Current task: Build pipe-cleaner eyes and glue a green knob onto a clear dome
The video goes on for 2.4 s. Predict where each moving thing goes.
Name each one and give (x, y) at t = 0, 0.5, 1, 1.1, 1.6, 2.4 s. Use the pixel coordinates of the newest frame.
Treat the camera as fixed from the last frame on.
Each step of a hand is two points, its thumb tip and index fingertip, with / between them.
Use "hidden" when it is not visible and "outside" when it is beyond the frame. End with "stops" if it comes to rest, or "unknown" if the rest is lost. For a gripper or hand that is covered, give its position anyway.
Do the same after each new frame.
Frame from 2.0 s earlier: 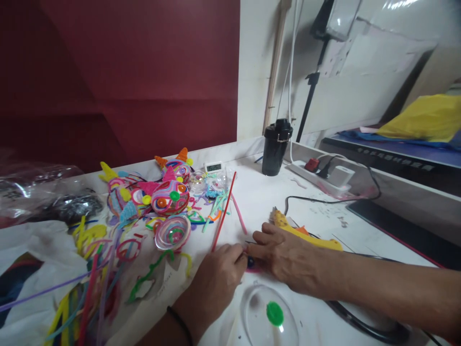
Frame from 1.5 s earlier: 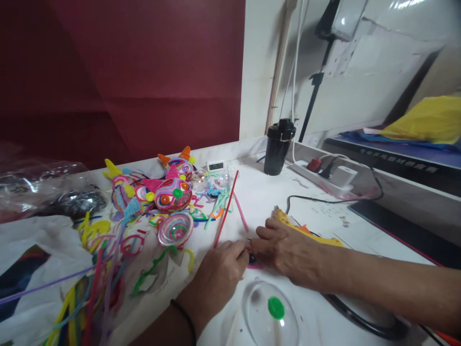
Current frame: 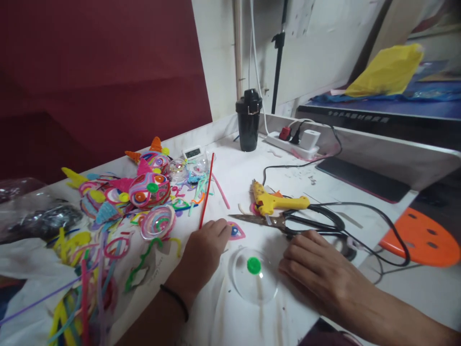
right hand: (287, 267)/(291, 284) (287, 273)/(285, 284) (291, 269)/(281, 275) (295, 269)/(285, 274) (306, 257)/(292, 258) (296, 255)/(292, 258)

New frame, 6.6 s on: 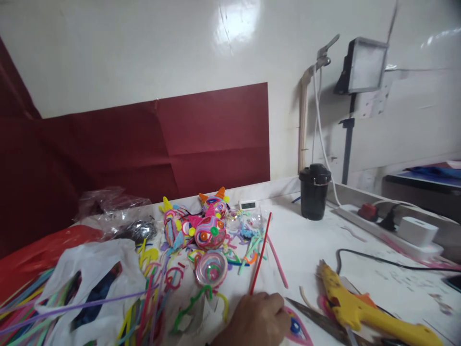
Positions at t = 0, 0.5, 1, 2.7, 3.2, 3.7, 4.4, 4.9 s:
yellow hot glue gun: (347, 306) (347, 306) (347, 306) (357, 300) (399, 299) (439, 329) outside outside
left hand: (281, 328)/(278, 325) (285, 324)/(283, 328) (279, 311)/(287, 319) (276, 305)/(291, 316) (273, 304)/(291, 314) (275, 311)/(292, 319) (285, 318)/(295, 322) (284, 319)/(294, 324)

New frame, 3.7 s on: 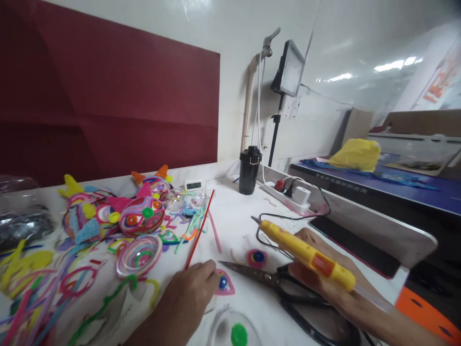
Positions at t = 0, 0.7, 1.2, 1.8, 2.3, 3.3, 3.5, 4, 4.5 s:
yellow hot glue gun: (306, 255) (294, 328) (290, 321) (288, 318) (288, 316) (281, 311) (280, 311) (278, 309) (276, 308)
left hand: (206, 282)/(221, 284) (214, 285)/(223, 285) (213, 286)/(222, 287) (213, 284)/(223, 285) (213, 285)/(222, 289) (212, 289)/(221, 288) (213, 289)/(221, 290) (213, 289)/(218, 293) (213, 288)/(220, 289)
right hand: (300, 259)/(301, 271) (290, 333)/(267, 303) (283, 326)/(267, 305) (280, 322)/(270, 308) (279, 321)/(269, 303) (274, 317)/(269, 305) (272, 314)/(269, 305) (270, 312)/(270, 305) (268, 304)/(274, 307)

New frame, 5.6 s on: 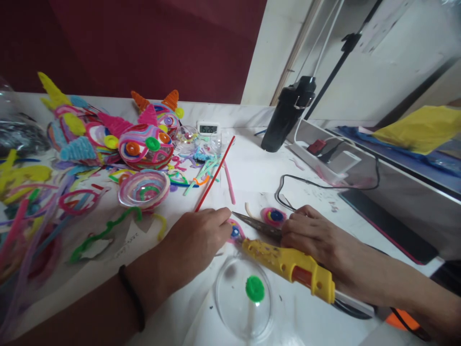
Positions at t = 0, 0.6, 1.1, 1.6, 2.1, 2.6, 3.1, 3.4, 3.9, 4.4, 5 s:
yellow hot glue gun: (286, 263) (289, 263) (293, 265) (286, 265) (284, 264) (287, 265) (291, 276) (289, 276) (297, 199) (291, 202) (291, 201)
left hand: (222, 233)/(229, 234) (221, 233)/(230, 232) (221, 232)/(228, 234) (223, 232)/(227, 234) (222, 232)/(227, 235) (219, 233)/(228, 232) (216, 229)/(228, 233) (212, 225)/(227, 231) (218, 224)/(230, 230) (222, 231)/(227, 235) (225, 233)/(225, 238)
right hand: (287, 261)/(291, 266) (292, 263)/(295, 266) (292, 270)/(293, 266) (288, 263)/(287, 265) (288, 264)/(291, 266) (292, 264)/(291, 266) (301, 274)/(283, 259) (307, 264)/(290, 257) (315, 201)/(302, 198) (309, 210)/(291, 199) (259, 252)/(238, 241)

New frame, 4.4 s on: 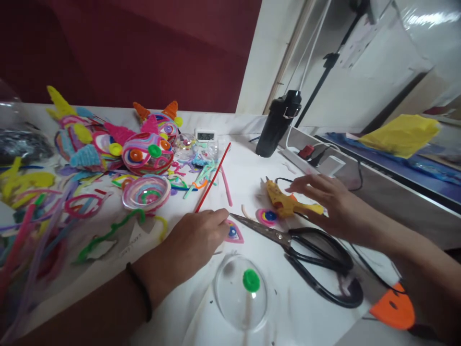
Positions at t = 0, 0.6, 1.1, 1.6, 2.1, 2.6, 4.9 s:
right hand: (300, 209)/(283, 200) (255, 249)/(235, 239) (251, 244)/(235, 240) (251, 246)/(238, 240) (247, 237)/(235, 232) (248, 237)/(234, 231) unknown

